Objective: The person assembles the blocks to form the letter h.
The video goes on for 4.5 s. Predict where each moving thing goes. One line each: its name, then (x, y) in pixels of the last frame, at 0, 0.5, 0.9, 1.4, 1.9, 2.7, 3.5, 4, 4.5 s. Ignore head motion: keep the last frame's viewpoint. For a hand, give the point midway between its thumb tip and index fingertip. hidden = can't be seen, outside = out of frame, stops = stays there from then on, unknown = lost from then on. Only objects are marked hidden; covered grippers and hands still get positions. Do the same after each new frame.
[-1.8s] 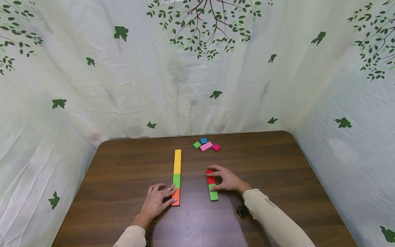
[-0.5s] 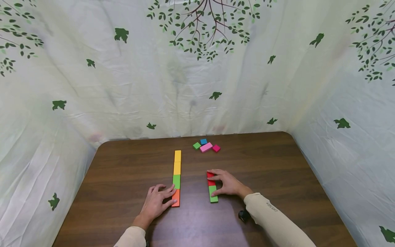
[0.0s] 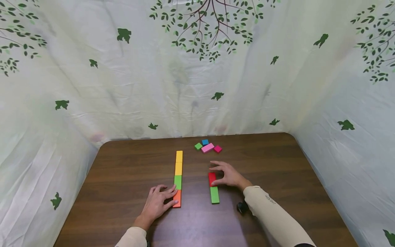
pink rectangular block: (207, 148) (207, 148) (205, 149) (206, 153) (206, 159) (203, 159) (193, 162) (188, 164) (187, 164)
right hand: (204, 177) (201, 155) (200, 153) (201, 157) (201, 162) (198, 162) (188, 164) (184, 166) (183, 167)

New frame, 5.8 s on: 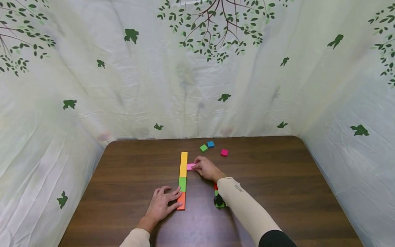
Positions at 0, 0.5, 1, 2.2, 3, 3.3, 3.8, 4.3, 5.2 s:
magenta square block: (225, 152) (225, 152) (225, 152) (222, 154) (211, 164) (207, 166) (203, 166) stops
right hand: (187, 169) (187, 169) (201, 158) (217, 157) (205, 166) (202, 168) (199, 168) stops

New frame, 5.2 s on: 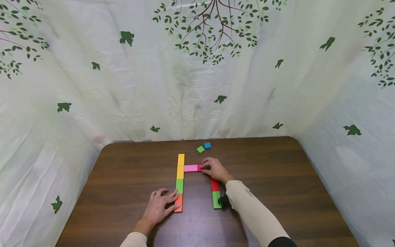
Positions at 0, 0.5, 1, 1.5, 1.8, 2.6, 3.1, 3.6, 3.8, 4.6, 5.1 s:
green square block: (201, 149) (201, 149) (199, 150) (204, 154) (208, 157) (210, 163) (208, 166) stops
right hand: (195, 169) (197, 156) (195, 154) (200, 159) (202, 160) (205, 166) (204, 169) (203, 169) (202, 169) (202, 169) (204, 156)

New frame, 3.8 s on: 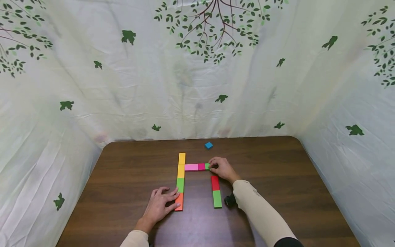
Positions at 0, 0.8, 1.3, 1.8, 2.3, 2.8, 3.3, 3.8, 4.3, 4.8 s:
blue square block: (209, 145) (209, 145) (209, 145) (208, 144) (211, 148) (218, 155) (220, 162) (221, 165) (219, 169) (217, 171)
right hand: (203, 169) (203, 168) (205, 155) (202, 149) (206, 151) (211, 158) (215, 163) (215, 168) (214, 171) (212, 172)

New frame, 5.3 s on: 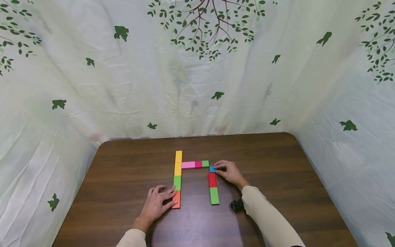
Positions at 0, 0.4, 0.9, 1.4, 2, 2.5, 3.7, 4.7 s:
right hand: (208, 170) (208, 170) (207, 169) (206, 169) (205, 179) (206, 185) (205, 187) (201, 187)

